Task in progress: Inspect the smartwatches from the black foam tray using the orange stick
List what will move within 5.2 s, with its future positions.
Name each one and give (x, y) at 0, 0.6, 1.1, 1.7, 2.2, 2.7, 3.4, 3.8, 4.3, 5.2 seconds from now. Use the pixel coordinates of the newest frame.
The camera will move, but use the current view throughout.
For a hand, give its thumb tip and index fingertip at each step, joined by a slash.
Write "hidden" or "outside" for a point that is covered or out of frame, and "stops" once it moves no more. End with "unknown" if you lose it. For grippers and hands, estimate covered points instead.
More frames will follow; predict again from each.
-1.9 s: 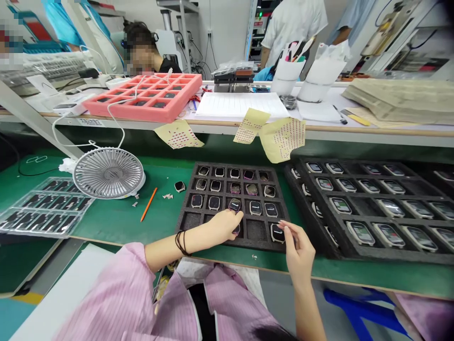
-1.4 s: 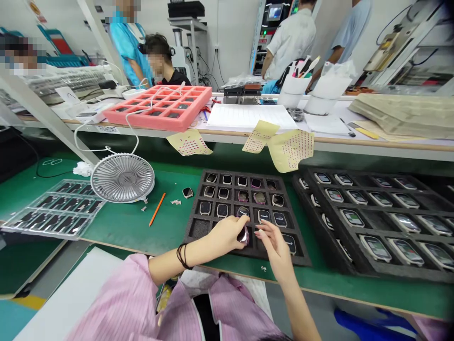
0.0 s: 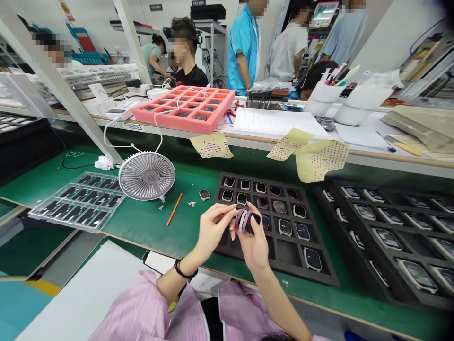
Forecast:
bunch of purple and silver smartwatches: (247, 222) (248, 226) (244, 232) (248, 224) (243, 222) (243, 224) (245, 225) (244, 224) (241, 222) (246, 226)
left hand: (234, 211)/(236, 207) (241, 213)/(243, 217) (236, 222)/(242, 225) (194, 206)/(193, 206) (223, 212)/(225, 206) (234, 219)/(237, 213) (234, 225)/(242, 214) (188, 204)/(188, 202) (200, 203)/(196, 205) (240, 224)/(243, 218)
right hand: (251, 216)/(247, 205) (247, 224)/(256, 206) (247, 224)/(246, 204) (251, 218)/(255, 200) (246, 217)/(253, 198) (245, 221)/(255, 202) (244, 219)/(253, 202) (245, 216)/(252, 199) (243, 217)/(248, 199) (246, 222)/(255, 203)

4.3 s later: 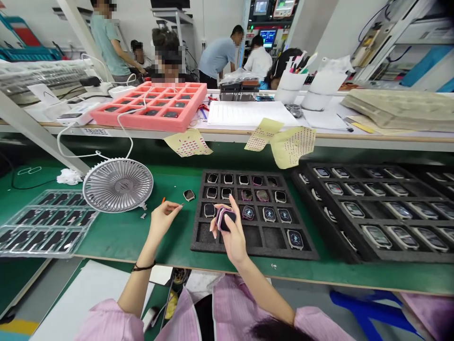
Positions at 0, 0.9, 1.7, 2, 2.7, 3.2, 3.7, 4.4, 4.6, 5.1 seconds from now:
bunch of purple and silver smartwatches: (225, 220) (229, 223) (228, 221) (225, 226) (223, 232) (228, 235) (240, 230) (240, 225) stops
left hand: (183, 206)/(180, 209) (222, 223)/(225, 215) (222, 231)/(230, 206) (220, 228)/(230, 214) (232, 240)/(234, 217) (235, 244)/(240, 222) (233, 241)/(233, 220) (226, 227)/(229, 218) (234, 234)/(239, 217) (233, 232)/(240, 220)
right hand: (225, 214)/(230, 195) (229, 219)/(236, 198) (225, 218)/(236, 194) (217, 228)/(232, 199) (220, 237)/(219, 229) (222, 240)/(223, 233) (234, 236)/(232, 223) (235, 234)/(233, 220) (237, 235)/(234, 222) (240, 240)/(237, 228)

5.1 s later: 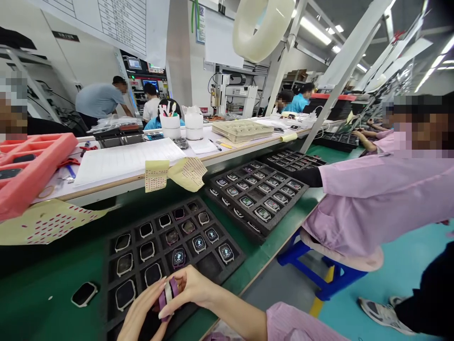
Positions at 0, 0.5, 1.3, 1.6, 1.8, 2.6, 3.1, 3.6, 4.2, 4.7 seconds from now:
orange stick: outside outside outside outside outside outside outside outside (88, 323) (92, 320)
bunch of purple and silver smartwatches: (168, 296) (169, 298) (195, 307) (197, 307) (198, 308) (196, 286) (190, 296) stops
silver smartwatch: (146, 230) (146, 230) (146, 230) (146, 230) (146, 230) (146, 230) (146, 230) (148, 235) (111, 275) (105, 291)
right hand: (164, 328)/(163, 305) (167, 331)/(165, 307) (189, 334)/(183, 319) (191, 336)/(184, 319) (195, 338)/(185, 318) (204, 264)/(198, 261) (182, 265)/(177, 257) (144, 238)/(142, 234) (98, 272)/(104, 273) (82, 286)/(97, 289)

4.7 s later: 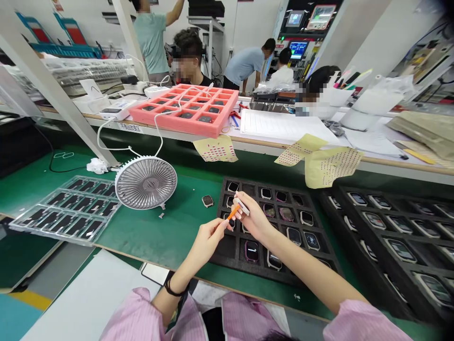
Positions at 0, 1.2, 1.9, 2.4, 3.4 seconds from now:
orange stick: (231, 215) (199, 209) (182, 220) (215, 215) (241, 219)
silver smartwatch: (242, 206) (242, 193) (249, 190) stops
silver smartwatch: (266, 193) (266, 193) (264, 192) (254, 198) (252, 211)
left hand: (227, 221)/(230, 233) (207, 215)/(202, 224) (185, 223)/(180, 231) (211, 220)/(212, 220) (237, 222)/(239, 235)
right hand: (236, 193)/(237, 201) (244, 185)/(242, 185) (262, 190)/(262, 186) (254, 187)/(249, 190) (245, 197)/(242, 201)

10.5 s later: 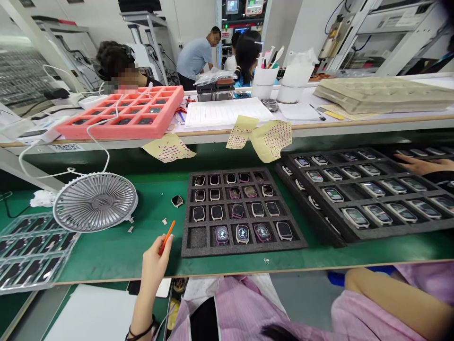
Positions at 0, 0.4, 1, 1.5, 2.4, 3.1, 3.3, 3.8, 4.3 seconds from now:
orange stick: (167, 237) (168, 237) (164, 242) (182, 227) (186, 231) (191, 227) (205, 223) (216, 223) (214, 224)
silver smartwatch: (231, 178) (231, 178) (227, 180) (221, 178) stops
purple smartwatch: (245, 177) (245, 177) hidden hidden (243, 177) (237, 182) (226, 200) (221, 212) (218, 215)
left hand: (173, 238)/(172, 242) (172, 239)/(171, 242) (168, 243)/(171, 247) (179, 234)/(188, 234) (184, 236)/(192, 239) (189, 232)/(197, 234) (200, 229)/(209, 236) (211, 229)/(217, 242) (210, 229)/(217, 243)

